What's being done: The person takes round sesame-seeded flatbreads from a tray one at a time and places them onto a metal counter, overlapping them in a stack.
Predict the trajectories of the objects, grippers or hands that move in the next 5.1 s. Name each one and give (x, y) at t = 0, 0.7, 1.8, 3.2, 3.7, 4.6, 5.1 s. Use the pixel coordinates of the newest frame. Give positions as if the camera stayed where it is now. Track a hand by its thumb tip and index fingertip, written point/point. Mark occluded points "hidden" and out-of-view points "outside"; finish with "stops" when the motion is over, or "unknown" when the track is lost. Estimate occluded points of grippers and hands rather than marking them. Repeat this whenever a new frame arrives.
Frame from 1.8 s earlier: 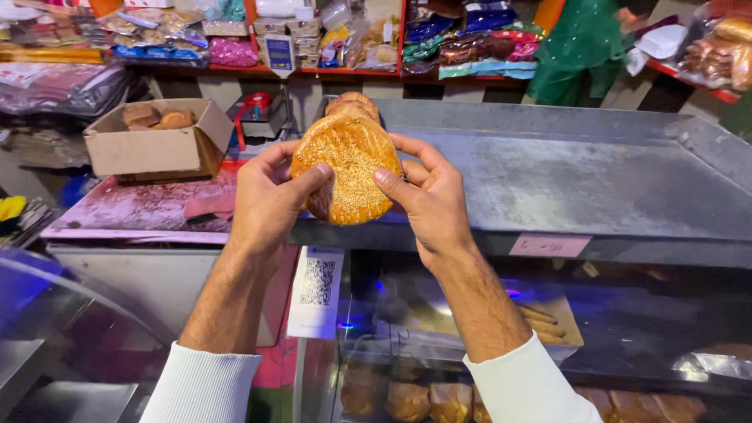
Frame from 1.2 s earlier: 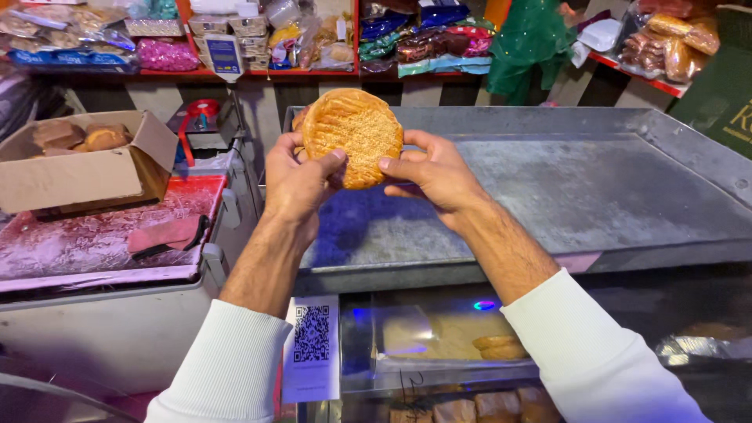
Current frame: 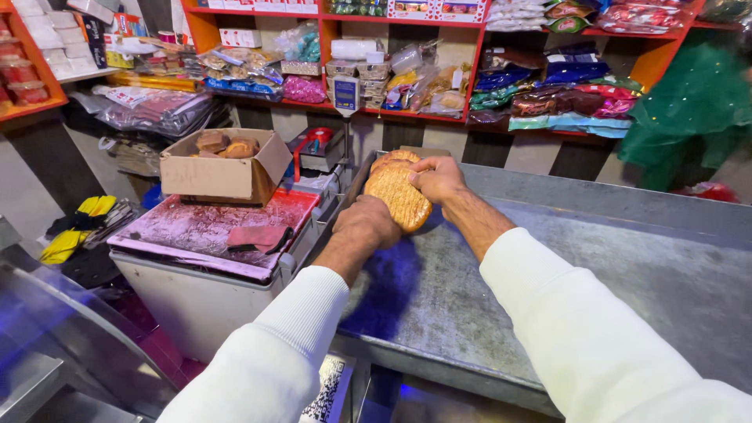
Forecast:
round sesame flatbread: (397, 197) (382, 200) (385, 197) (386, 198) (384, 199) (380, 194) (380, 194)
left hand: (398, 232)/(362, 208) (388, 248)/(391, 233) (385, 243)/(393, 214) (404, 258)/(390, 215) (386, 245)/(382, 217) (415, 226)/(400, 244) (423, 243)/(414, 273)
right hand: (408, 177)/(410, 168) (400, 183)/(402, 174) (405, 192)/(414, 194) (409, 171)/(416, 192) (425, 193)/(429, 193) (472, 192)/(466, 209) (499, 244)/(503, 281)

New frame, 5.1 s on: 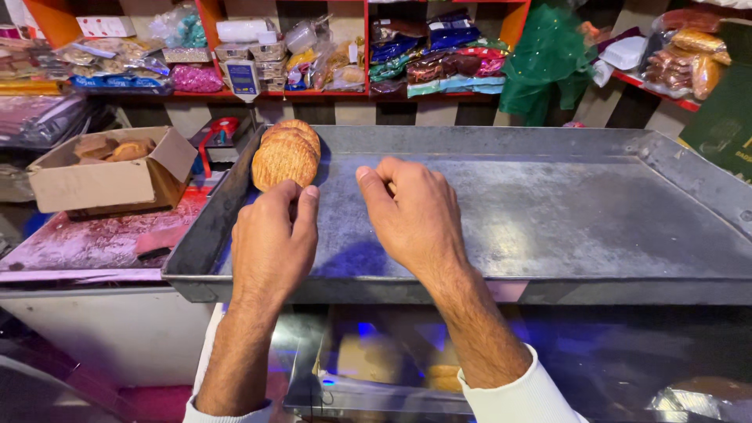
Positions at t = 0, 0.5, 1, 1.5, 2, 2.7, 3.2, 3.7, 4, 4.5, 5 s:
left hand: (309, 189)/(309, 218) (319, 229)/(311, 216) (271, 217)/(274, 249) (126, 270)/(143, 293) outside unknown
right hand: (363, 174)/(374, 205) (367, 221)/(374, 208) (337, 213)/(360, 239) (216, 260)/(224, 264) outside unknown

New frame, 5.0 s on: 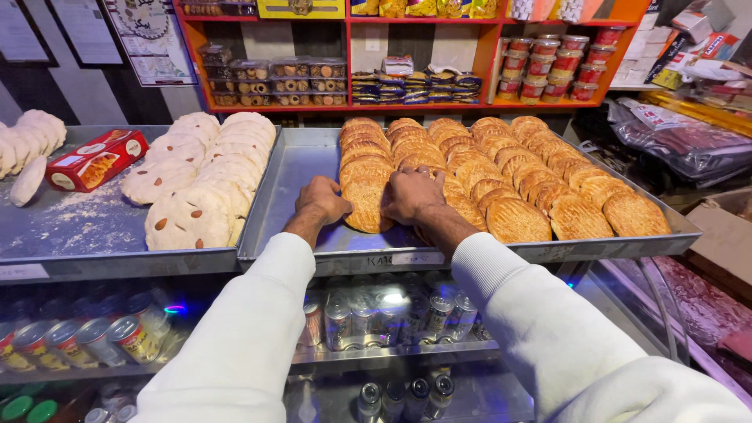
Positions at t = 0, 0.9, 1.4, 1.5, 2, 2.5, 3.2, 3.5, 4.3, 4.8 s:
round sesame flatbread: (368, 204) (374, 207) (367, 186) (363, 183) (364, 167) (368, 171) (367, 168) (373, 170) (378, 199) (381, 195)
left hand: (353, 207)/(338, 190) (359, 211)/(345, 198) (349, 180)/(338, 171) (343, 174)/(335, 167) (358, 175)/(331, 161) (354, 174)/(334, 155) (354, 172)/(332, 151) (355, 176)/(332, 149) (366, 214)/(334, 168) (365, 211)/(339, 174)
right hand: (383, 201)/(393, 194) (393, 192)/(395, 180) (381, 174)/(381, 167) (377, 175)/(382, 171) (375, 173)/(385, 170) (384, 169)/(389, 156) (386, 164)/(393, 147) (394, 168)/(402, 143) (404, 203)/(416, 180) (402, 201)/(416, 180)

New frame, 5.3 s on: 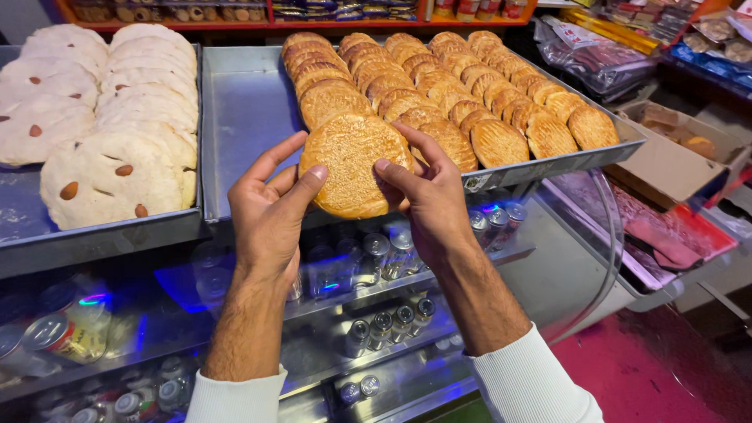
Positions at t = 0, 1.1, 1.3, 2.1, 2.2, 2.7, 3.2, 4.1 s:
round sesame flatbread: (356, 166) outside outside hidden hidden hidden outside outside
left hand: (326, 170)/(302, 134) (711, 327)/(663, 240) outside outside outside outside outside outside
right hand: (380, 166)/(394, 130) outside outside outside outside outside outside outside

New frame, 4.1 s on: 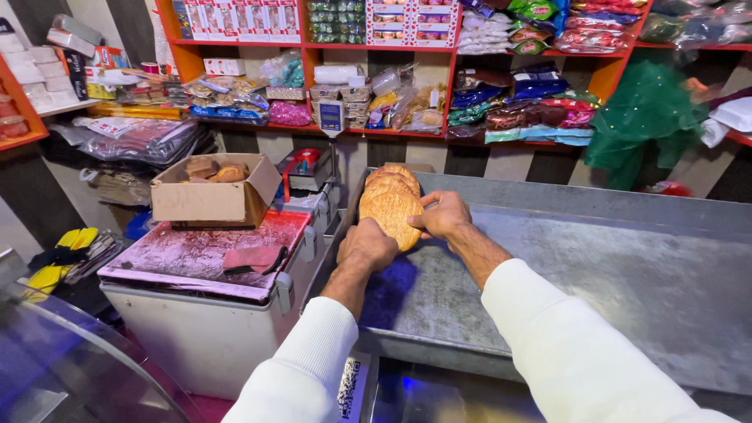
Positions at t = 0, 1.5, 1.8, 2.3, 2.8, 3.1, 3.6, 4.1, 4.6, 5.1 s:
left hand: (389, 246)/(378, 238) (393, 252)/(381, 246) (399, 256)/(385, 221) (405, 268)/(387, 233) (401, 250)/(387, 230) (396, 225)/(392, 218) (407, 203)/(414, 204) (403, 225)/(410, 230) (394, 245)/(386, 277) (360, 261)/(362, 264)
right hand: (408, 220)/(419, 205) (401, 222)/(417, 216) (405, 199)/(424, 206) (399, 182)/(404, 195) (413, 182)/(428, 199) (424, 183)/(422, 192) (429, 171)/(420, 179) (462, 215)/(447, 226) (443, 245)/(459, 264) (411, 252)/(414, 255)

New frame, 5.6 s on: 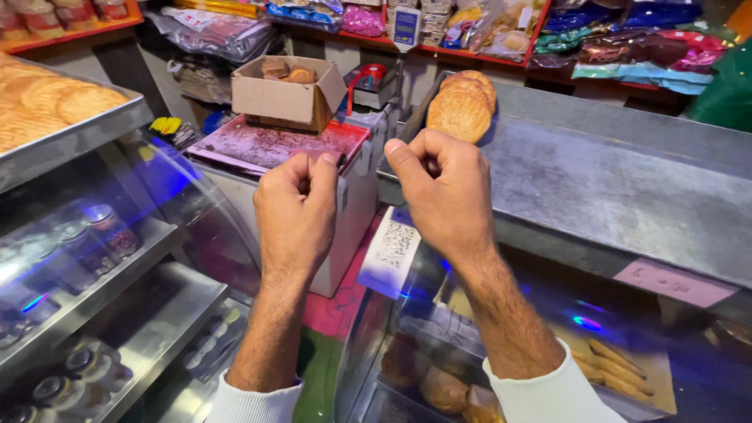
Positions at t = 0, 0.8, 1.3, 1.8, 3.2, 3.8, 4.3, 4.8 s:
left hand: (326, 162)/(325, 197) outside outside outside outside outside outside outside
right hand: (394, 146)/(400, 173) outside/(4, 252) outside outside outside outside outside outside

